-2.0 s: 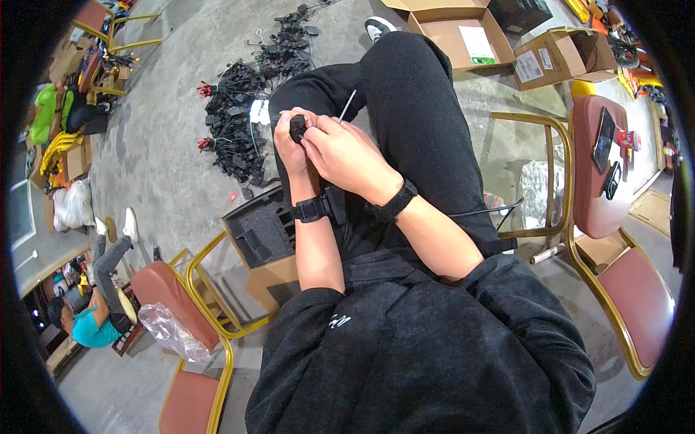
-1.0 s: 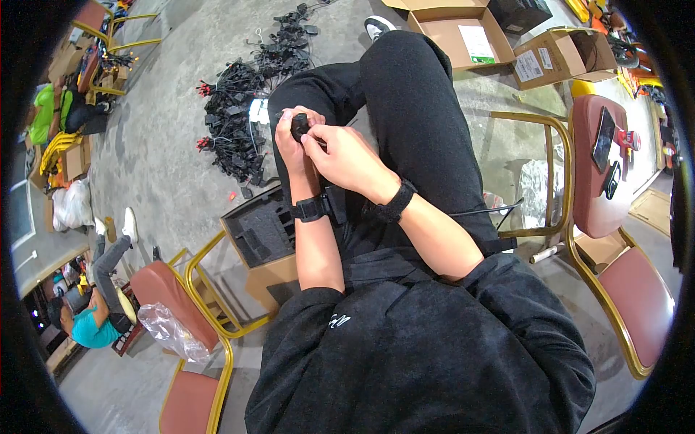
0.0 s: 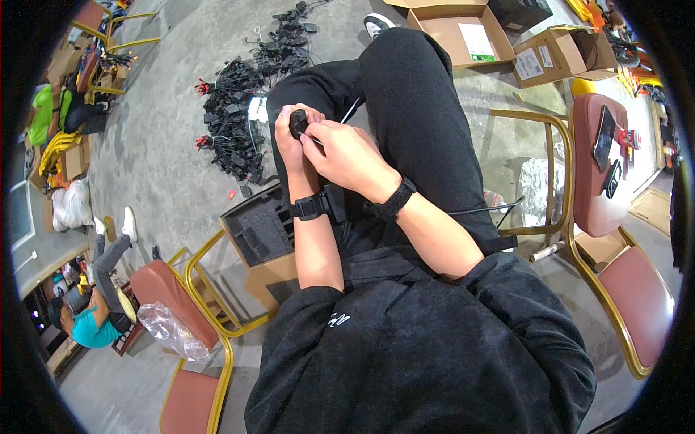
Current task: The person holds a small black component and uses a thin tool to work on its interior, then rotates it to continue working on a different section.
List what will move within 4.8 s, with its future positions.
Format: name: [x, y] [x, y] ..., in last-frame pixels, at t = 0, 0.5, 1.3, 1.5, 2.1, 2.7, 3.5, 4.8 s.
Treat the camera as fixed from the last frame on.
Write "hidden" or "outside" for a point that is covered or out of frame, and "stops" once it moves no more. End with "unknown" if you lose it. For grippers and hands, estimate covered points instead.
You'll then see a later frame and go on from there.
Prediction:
thin metal tool: [315, 140] [315, 139] [308, 138] [306, 135] [316, 137] [312, 139] [307, 133] [306, 129]

